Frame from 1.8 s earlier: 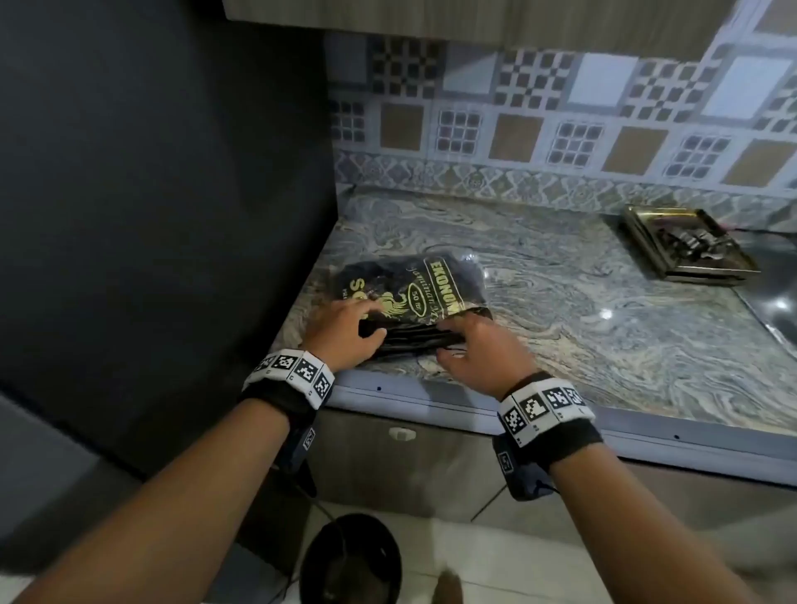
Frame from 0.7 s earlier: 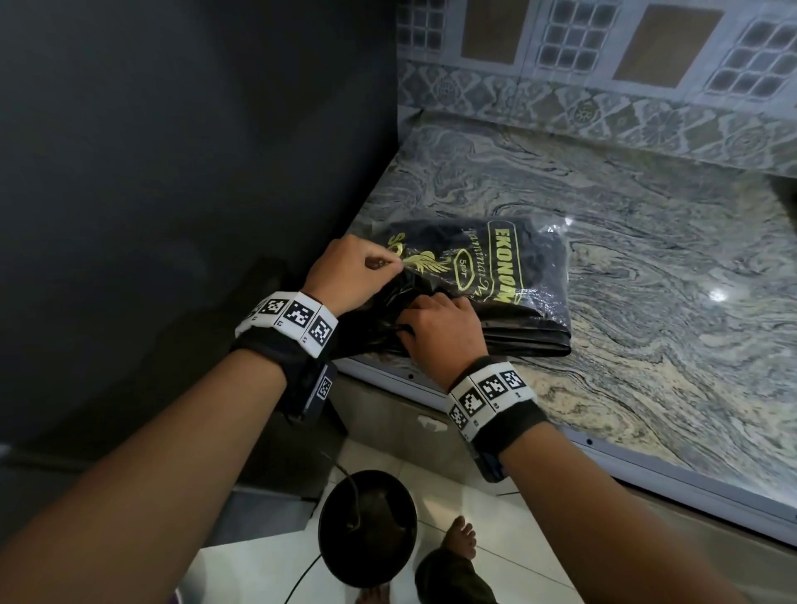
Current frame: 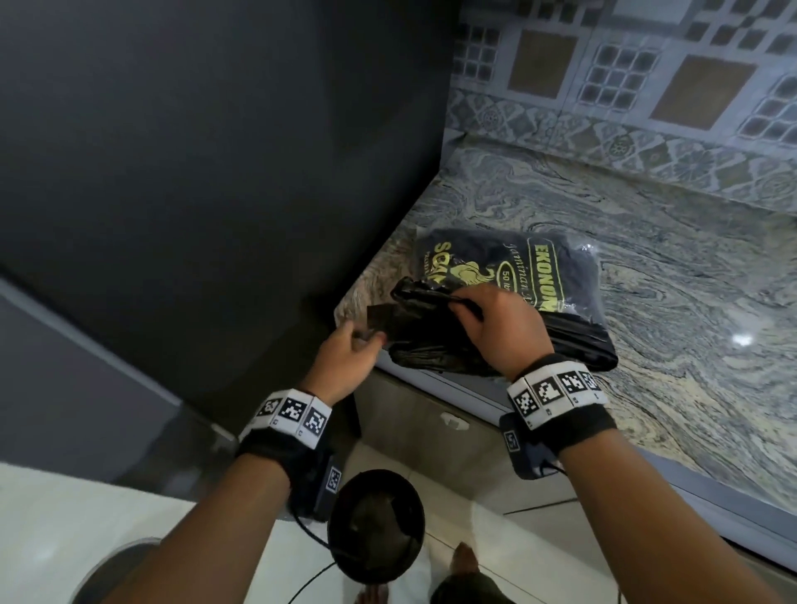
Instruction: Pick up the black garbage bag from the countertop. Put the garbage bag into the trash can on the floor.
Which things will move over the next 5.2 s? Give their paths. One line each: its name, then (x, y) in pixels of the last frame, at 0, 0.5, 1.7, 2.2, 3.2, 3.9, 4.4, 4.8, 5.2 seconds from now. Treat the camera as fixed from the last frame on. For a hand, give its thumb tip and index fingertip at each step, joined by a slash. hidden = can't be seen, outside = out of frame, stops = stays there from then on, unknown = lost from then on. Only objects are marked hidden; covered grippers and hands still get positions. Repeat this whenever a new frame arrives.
black garbage bag: (430, 326) (443, 349) outside outside (386, 569) (362, 524) (354, 518) (369, 530) (373, 531)
left hand: (383, 331)/(377, 331) (414, 367)/(406, 370) outside outside outside (331, 578)/(329, 569) (331, 554)/(329, 556) outside (356, 591)/(330, 598)
right hand: (455, 304)/(451, 297) (467, 328)/(461, 318) (402, 572)/(334, 555) outside/(296, 576) (394, 474)/(378, 473) (381, 469)/(386, 464) (373, 469)/(368, 472) (394, 458)/(387, 453) (394, 472)/(393, 454)

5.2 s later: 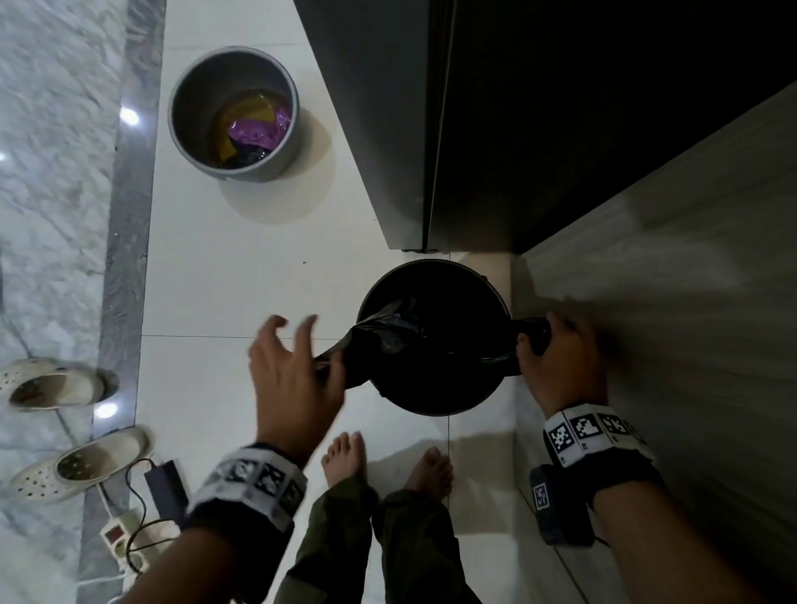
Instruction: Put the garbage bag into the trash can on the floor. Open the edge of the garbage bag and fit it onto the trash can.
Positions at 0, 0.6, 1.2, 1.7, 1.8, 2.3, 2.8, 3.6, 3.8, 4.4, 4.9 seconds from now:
black garbage bag: (421, 341) (418, 347) (411, 343) (425, 333) (425, 328) (427, 302) (432, 305) (435, 315) (434, 319) (433, 333) (432, 341)
left hand: (335, 358)/(311, 323) (350, 340)/(347, 343) (328, 315)/(331, 313) (338, 325)/(350, 314) (347, 324)/(354, 304) (369, 321)/(371, 261) (387, 293)/(377, 259) (384, 323)/(380, 291) (377, 345)/(369, 307) (370, 369)/(382, 337) (366, 391)/(364, 393)
right hand: (525, 336)/(549, 318) (522, 339)/(533, 324) (480, 385)/(477, 369) (527, 329)/(510, 327) (525, 332)/(501, 325) (478, 311)/(497, 271) (511, 274)/(501, 268) (507, 317)/(503, 332) (504, 353)/(505, 339) (486, 374)/(492, 352) (482, 398)/(483, 386)

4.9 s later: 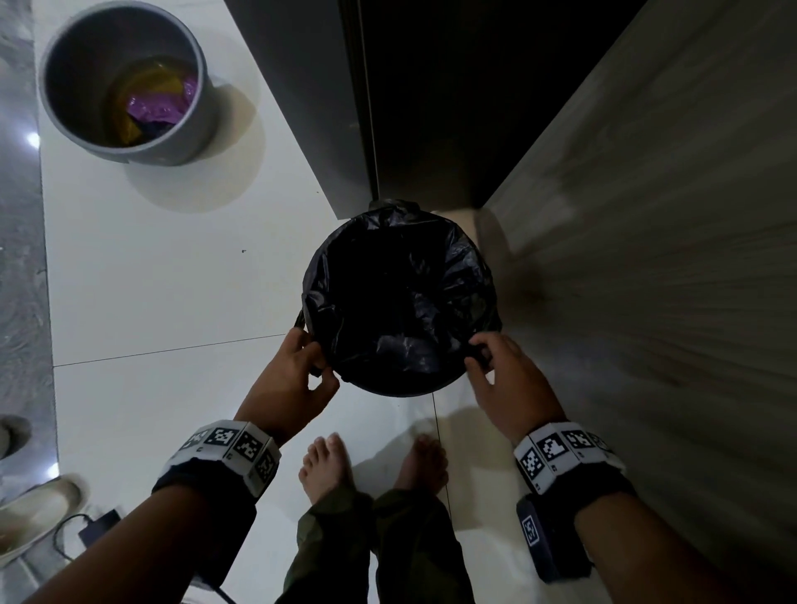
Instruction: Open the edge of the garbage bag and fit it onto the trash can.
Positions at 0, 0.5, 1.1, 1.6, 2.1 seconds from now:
left hand: (327, 374)/(325, 375) (321, 385)/(332, 388) (330, 383)/(334, 382) (300, 335)/(307, 328) (403, 380)/(391, 374)
right hand: (470, 357)/(469, 343) (467, 379)/(466, 375) (469, 370)/(469, 379) (512, 315)/(506, 305) (425, 281)/(437, 287)

